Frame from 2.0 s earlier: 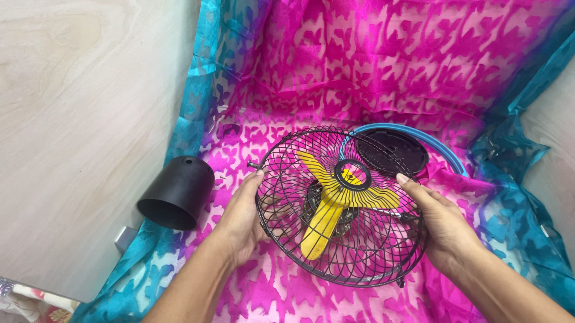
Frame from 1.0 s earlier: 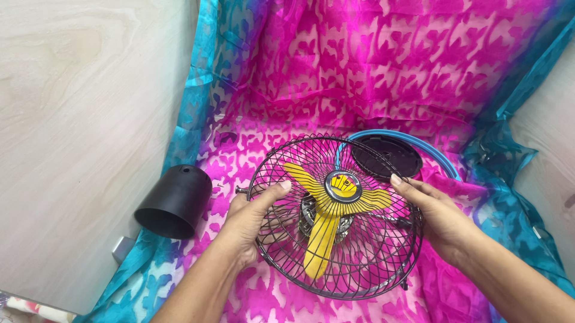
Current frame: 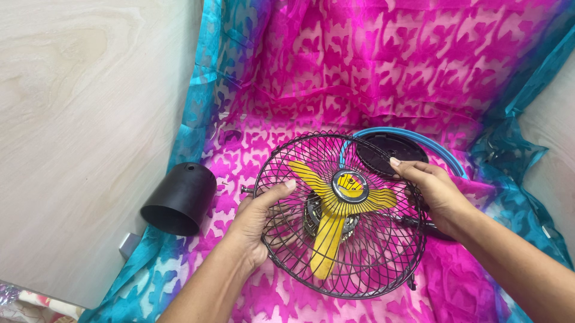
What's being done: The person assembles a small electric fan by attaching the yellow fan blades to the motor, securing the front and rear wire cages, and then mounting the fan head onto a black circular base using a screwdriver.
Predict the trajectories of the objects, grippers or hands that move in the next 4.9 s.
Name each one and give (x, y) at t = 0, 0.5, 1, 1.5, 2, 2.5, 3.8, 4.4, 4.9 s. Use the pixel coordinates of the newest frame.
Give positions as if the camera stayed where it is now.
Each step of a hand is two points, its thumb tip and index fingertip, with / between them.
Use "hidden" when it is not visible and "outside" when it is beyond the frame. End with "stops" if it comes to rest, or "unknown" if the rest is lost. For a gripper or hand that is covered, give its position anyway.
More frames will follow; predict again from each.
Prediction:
right hand: (397, 164)/(391, 165) (393, 163)/(390, 156) (401, 162)/(392, 168) (401, 164)/(387, 158) (396, 161)/(380, 156) (372, 159)/(378, 155) (371, 158)/(374, 154) (367, 163)/(384, 153) (372, 166)/(377, 156)

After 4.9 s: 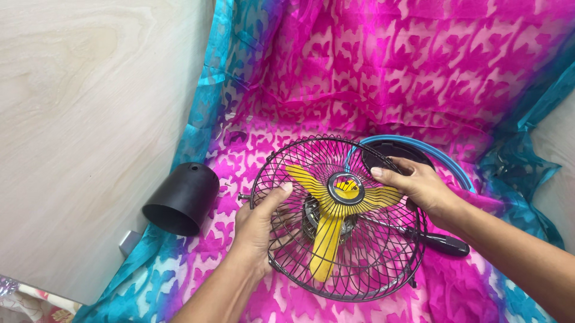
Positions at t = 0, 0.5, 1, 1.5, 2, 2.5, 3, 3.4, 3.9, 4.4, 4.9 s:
black wire fan cage with yellow blades: (338, 218) (333, 211) (331, 211) (332, 211) (324, 201) (324, 201) (326, 201) (324, 202) (326, 207) (331, 211) (330, 211)
left hand: (287, 189)/(283, 194) (273, 186)/(281, 199) (270, 187)/(278, 197) (273, 189)/(279, 199) (261, 189)/(273, 201) (260, 190)/(272, 207) (262, 191)/(272, 203) (260, 191)/(271, 208) (262, 194)/(271, 205) (268, 198)/(275, 205) (271, 198)/(277, 206)
right hand: (377, 173)/(384, 164) (415, 146)/(389, 167) (420, 196)/(403, 190) (418, 198)/(403, 187) (414, 213)/(400, 210) (414, 231)/(405, 213) (415, 229)/(406, 213) (417, 218)/(402, 214) (415, 224)/(395, 220) (419, 223)/(405, 228) (418, 229)/(403, 231)

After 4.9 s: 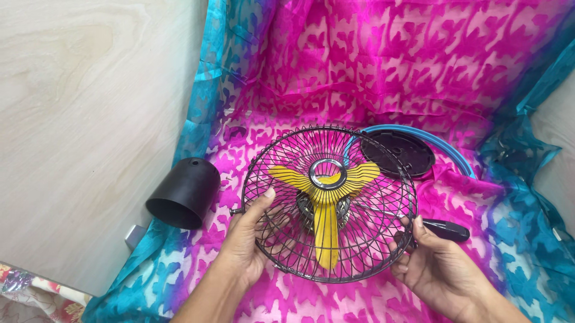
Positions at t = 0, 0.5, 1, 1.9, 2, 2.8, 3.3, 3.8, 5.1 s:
left hand: (269, 191)/(276, 200) (250, 172)/(253, 159) (258, 173)/(247, 171) (251, 175)/(266, 175) (249, 174)/(265, 175) (253, 185)/(268, 182) (246, 189)/(264, 181) (246, 184)/(261, 180) (241, 185)/(258, 179)
right hand: (418, 221)/(402, 223) (420, 213)/(408, 214) (425, 220)/(413, 216) (425, 219)/(413, 214) (425, 216)/(413, 212) (425, 213)/(412, 206) (423, 200)/(410, 198) (428, 208)/(410, 198) (417, 219)/(405, 200)

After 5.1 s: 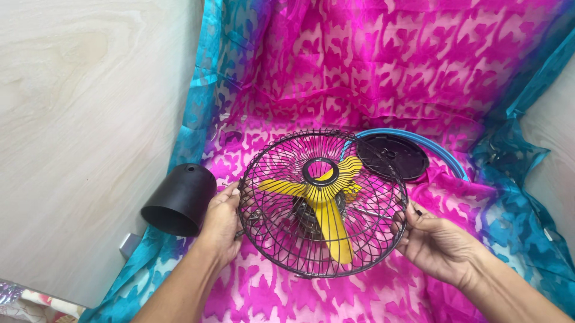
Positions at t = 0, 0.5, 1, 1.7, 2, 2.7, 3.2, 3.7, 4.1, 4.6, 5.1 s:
black wire fan cage with yellow blades: (323, 203) (322, 201) (326, 203) (330, 203) (333, 202) (326, 198) (325, 195) (316, 183) (324, 188) stops
left hand: (237, 189)/(254, 183) (237, 190)/(252, 183) (241, 186)/(257, 180) (246, 185)/(260, 182) (251, 182)/(264, 174) (239, 186)/(256, 181) (239, 188)/(254, 187) (239, 197)/(249, 198) (248, 205)/(258, 200) (254, 208)/(265, 205) (257, 210)/(253, 197)
right hand: (411, 220)/(399, 201) (426, 204)/(406, 204) (419, 215)/(404, 209) (412, 220)/(403, 206) (421, 212)/(407, 206) (411, 203)/(400, 192) (410, 196)/(396, 184) (400, 210)/(387, 206) (391, 238)/(392, 210) (376, 244)/(393, 210) (375, 247)/(395, 214)

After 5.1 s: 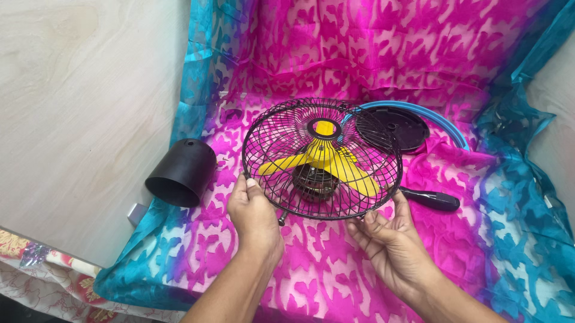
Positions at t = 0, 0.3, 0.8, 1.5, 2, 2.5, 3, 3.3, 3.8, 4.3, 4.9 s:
black wire fan cage with yellow blades: (322, 160) (317, 158) (323, 160) (324, 154) (325, 155) (331, 167) (305, 157) (295, 116) (283, 91) (278, 95) (277, 101)
left hand: (252, 183)/(249, 170) (253, 190)/(260, 183) (249, 187)/(260, 191) (258, 174)/(270, 177) (260, 175)/(270, 182) (264, 183)/(258, 182) (230, 160)/(236, 145) (244, 136)/(227, 129) (261, 135)/(246, 119) (261, 143)/(251, 146) (266, 161)/(270, 161)
right hand: (367, 216)/(389, 186) (374, 207)/(386, 176) (381, 201)/(384, 169) (385, 196)/(385, 160) (383, 197)/(382, 162) (399, 179)/(373, 181) (366, 173)/(357, 169) (329, 131)/(338, 129) (291, 117)/(305, 110) (291, 123)/(304, 116) (295, 145)/(313, 128)

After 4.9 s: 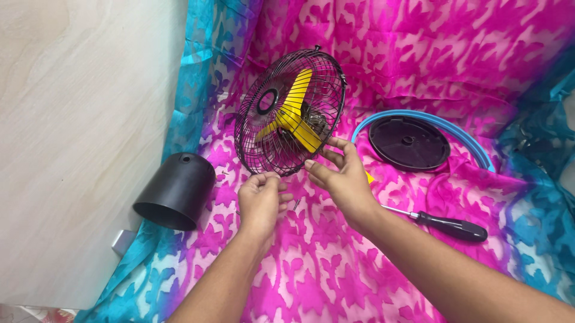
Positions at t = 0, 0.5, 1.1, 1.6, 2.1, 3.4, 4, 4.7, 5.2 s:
black circular base: (409, 143) (409, 143) (406, 142) (420, 143) (431, 149) (319, 231) (322, 227) (324, 236) (324, 236)
small yellow gearbox block: (368, 178) (368, 178) (368, 178) (368, 178) (368, 178) (361, 182) (367, 181) (355, 209) (331, 217)
left hand: (274, 177)/(279, 177) (304, 194)/(308, 191) (325, 205)/(327, 200) (333, 204)/(334, 198) (369, 196)/(355, 188) (303, 242)/(301, 231) (315, 243)/(278, 232) (344, 241)/(334, 196) (342, 231)/(318, 196)
right hand: (310, 163)/(329, 141) (370, 185)/(368, 177) (417, 177)/(412, 155) (433, 159)/(444, 149) (503, 132)/(487, 139) (371, 195)/(363, 160) (366, 195)/(371, 150) (352, 227)/(369, 165) (341, 233)/(342, 190)

